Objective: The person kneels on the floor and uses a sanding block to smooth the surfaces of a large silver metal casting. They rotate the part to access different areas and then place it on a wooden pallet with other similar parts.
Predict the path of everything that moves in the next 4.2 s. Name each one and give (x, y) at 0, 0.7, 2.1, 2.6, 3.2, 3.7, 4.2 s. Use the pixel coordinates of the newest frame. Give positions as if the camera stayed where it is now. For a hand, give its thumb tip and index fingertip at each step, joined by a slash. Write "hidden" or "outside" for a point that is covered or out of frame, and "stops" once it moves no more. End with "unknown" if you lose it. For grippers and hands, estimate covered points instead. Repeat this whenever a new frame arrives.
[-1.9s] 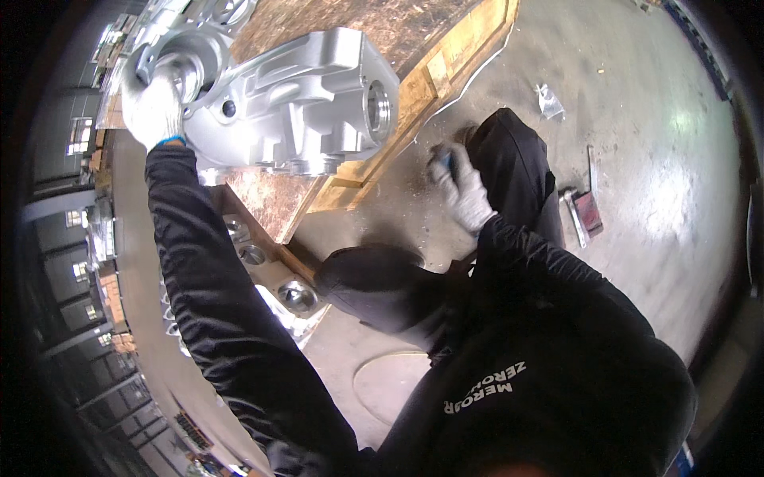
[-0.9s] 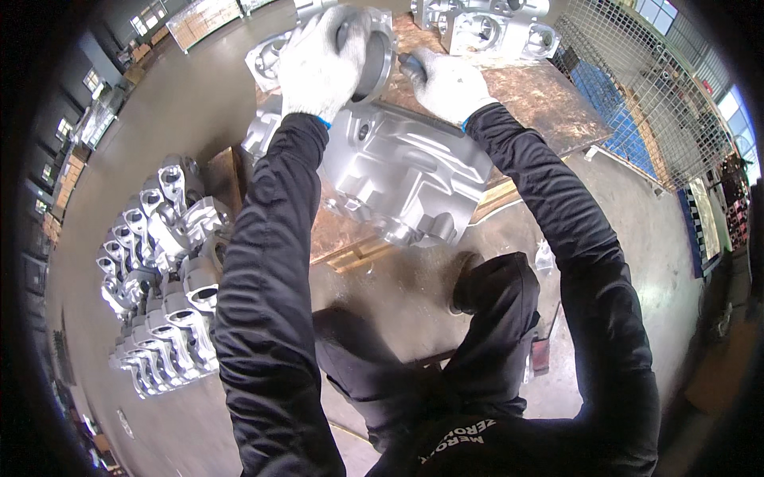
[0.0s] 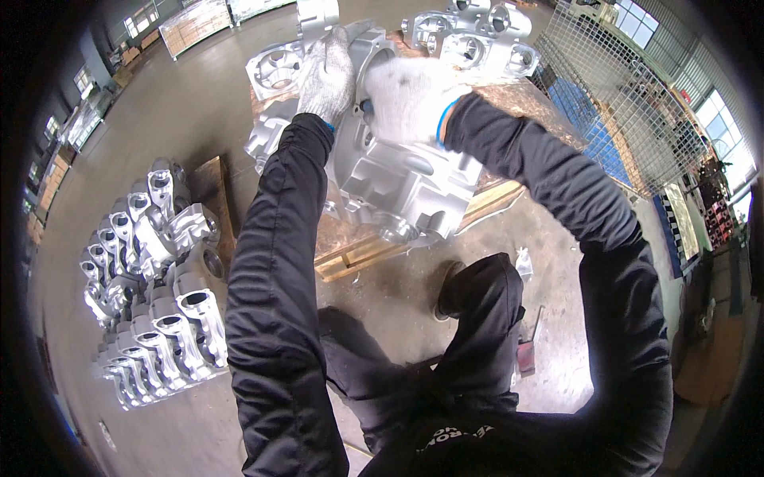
large silver metal casting: (382, 167) (380, 166) (379, 163) (380, 163) (371, 166) (366, 164) (345, 182)
blue-handled deburring tool: (366, 106) (423, 60) (427, 130) (476, 159) (469, 168) (463, 199) (445, 225)
left hand: (334, 31)/(365, 28) (334, 29)/(367, 25) (329, 37)/(340, 33) (335, 37)/(340, 29) (328, 33)/(328, 28) (344, 55)/(329, 23) (329, 54)/(328, 29)
right hand: (374, 114)/(385, 105) (420, 52)/(427, 56) (430, 137)/(419, 121) (480, 166)/(470, 148) (468, 177)/(463, 155) (475, 177)/(451, 180) (449, 225)/(440, 208)

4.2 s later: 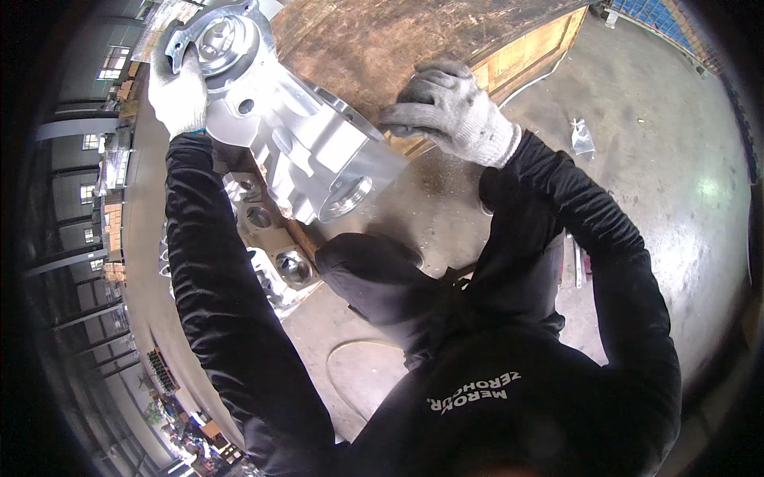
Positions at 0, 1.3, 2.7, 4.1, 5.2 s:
large silver metal casting: (284, 125) (289, 125) (281, 128) (313, 136) (313, 136)
blue-handled deburring tool: (403, 130) (435, 164) hidden (628, 196) (570, 292)
left hand: (189, 45)/(175, 30) (191, 38)/(178, 32) (177, 37)/(161, 45) (380, 232)/(428, 215) (376, 198)/(369, 174)
right hand: (412, 126)/(385, 113) (441, 165)/(425, 157) (393, 181)/(398, 167) (625, 185)/(622, 182) (563, 286)/(568, 289)

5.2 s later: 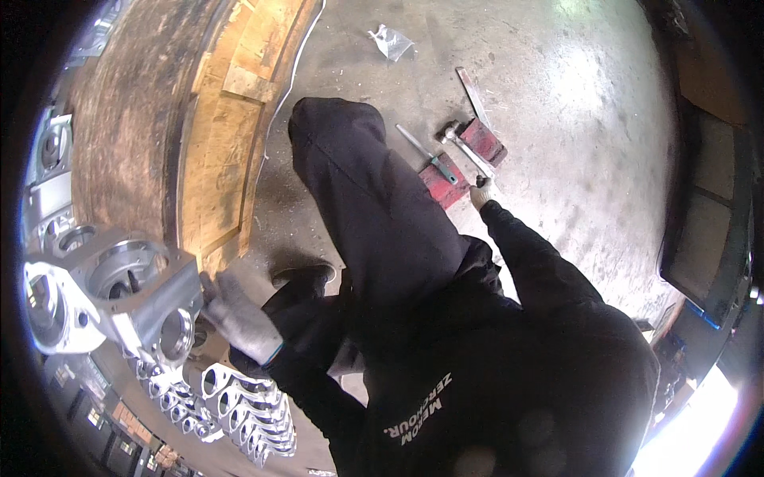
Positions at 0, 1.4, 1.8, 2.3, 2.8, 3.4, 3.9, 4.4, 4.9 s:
metal file with green and black handle: (430, 157) hidden (455, 126) (235, 260) (192, 300) (193, 295) (192, 295) (193, 305) (222, 55)
left hand: (209, 304)/(194, 284) (215, 299)/(208, 296) (226, 291)/(218, 289) (192, 384)/(193, 373) (189, 363)/(173, 372) (218, 354)/(205, 358) (231, 344)/(215, 347) (228, 357)/(215, 355) (157, 371)/(133, 375)
right hand: (469, 182)/(477, 180) (446, 158)/(460, 145) (461, 132)/(467, 121) (254, 248)/(217, 265) (191, 308)/(176, 318) (191, 297)/(176, 305) (192, 277)/(172, 291) (192, 263)/(171, 276) (274, 47)/(271, 17)

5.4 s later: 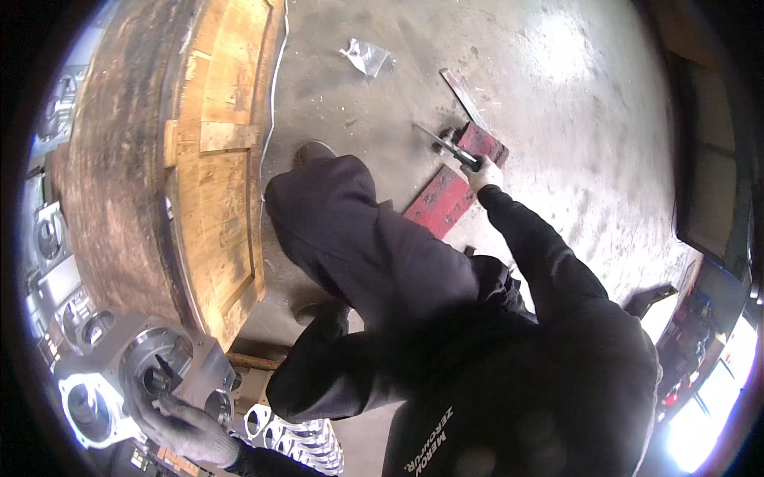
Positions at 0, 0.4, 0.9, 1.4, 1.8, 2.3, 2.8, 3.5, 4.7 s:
large silver metal casting: (137, 382) (137, 382) (137, 382) (137, 382) (137, 382) (137, 382) (137, 382) (117, 321) (115, 335)
maroon sanding pad: (482, 145) (482, 145) (476, 145) (433, 47) (252, 395) (270, 400) (205, 383) (185, 397) (182, 349)
left hand: (155, 395)/(131, 380) (134, 377)/(111, 366) (142, 377)/(117, 367) (180, 380)/(139, 374) (274, 353)/(252, 346) (259, 362)/(243, 344) (210, 444)/(205, 443) (90, 312)/(108, 310) (96, 319)/(110, 313)
right hand: (465, 165)/(478, 158) (448, 195)/(463, 176) (481, 154)/(499, 135) (440, 70)/(447, 49) (298, 339)/(265, 355) (303, 371)/(260, 388) (234, 339)/(213, 352) (203, 379)/(185, 362) (209, 316)/(191, 312)

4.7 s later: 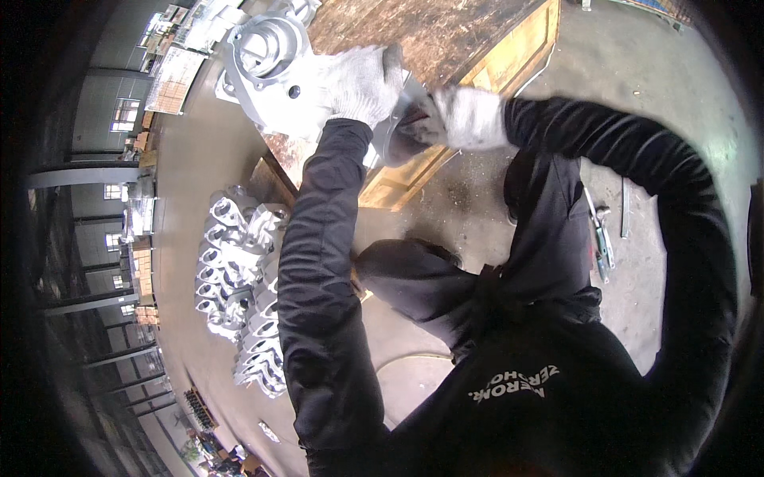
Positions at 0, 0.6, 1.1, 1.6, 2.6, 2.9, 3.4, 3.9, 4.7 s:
large silver metal casting: (320, 93) (317, 91) (335, 101) (345, 89) (346, 104) (339, 102) (322, 106) (335, 104) (318, 113)
maroon sanding pad: (409, 134) (410, 158) (279, 52) (302, 49) (287, 68) (280, 64) (270, 41) (320, 23) (416, 100)
left hand: (396, 52)/(384, 68) (400, 42)/(385, 62) (222, 19)/(219, 11) (223, 17)/(237, 12) (221, 33)/(235, 28) (212, 31)/(243, 21) (218, 40)/(230, 59) (230, 34)/(234, 36) (251, 10)/(240, 28)
right hand: (432, 145)/(421, 133) (404, 155)/(398, 142) (326, 43)/(298, 34) (277, 59)/(274, 60) (288, 69)/(290, 66) (290, 64)/(291, 67) (261, 37)/(256, 34) (321, 37)/(322, 34) (426, 104)/(422, 108)

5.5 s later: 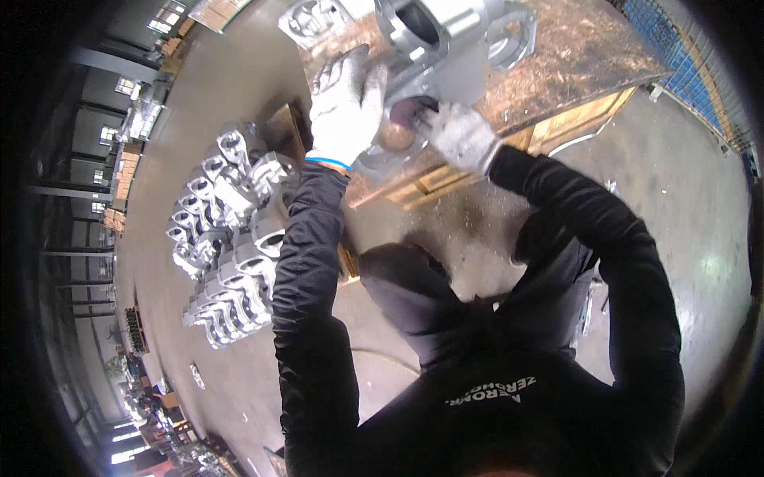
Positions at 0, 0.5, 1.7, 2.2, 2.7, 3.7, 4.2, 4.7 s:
large silver metal casting: (430, 72) (413, 96) (425, 94) (432, 71) (440, 50) (441, 72) (457, 65) (461, 80)
maroon sanding pad: (412, 113) (374, 157) (391, 152) (428, 121) (420, 113) (413, 109) (392, 128) hidden
left hand: (380, 69)/(366, 48) (347, 68)/(364, 61) (348, 88)/(347, 68) (406, 162)/(402, 147) (395, 108)/(391, 100) (429, 125)/(421, 110) (387, 129)/(378, 116) (407, 141)/(404, 138)
right hand: (444, 137)/(427, 122) (384, 168)/(373, 155) (393, 168)/(386, 152) (446, 115)/(431, 122) outside outside outside outside

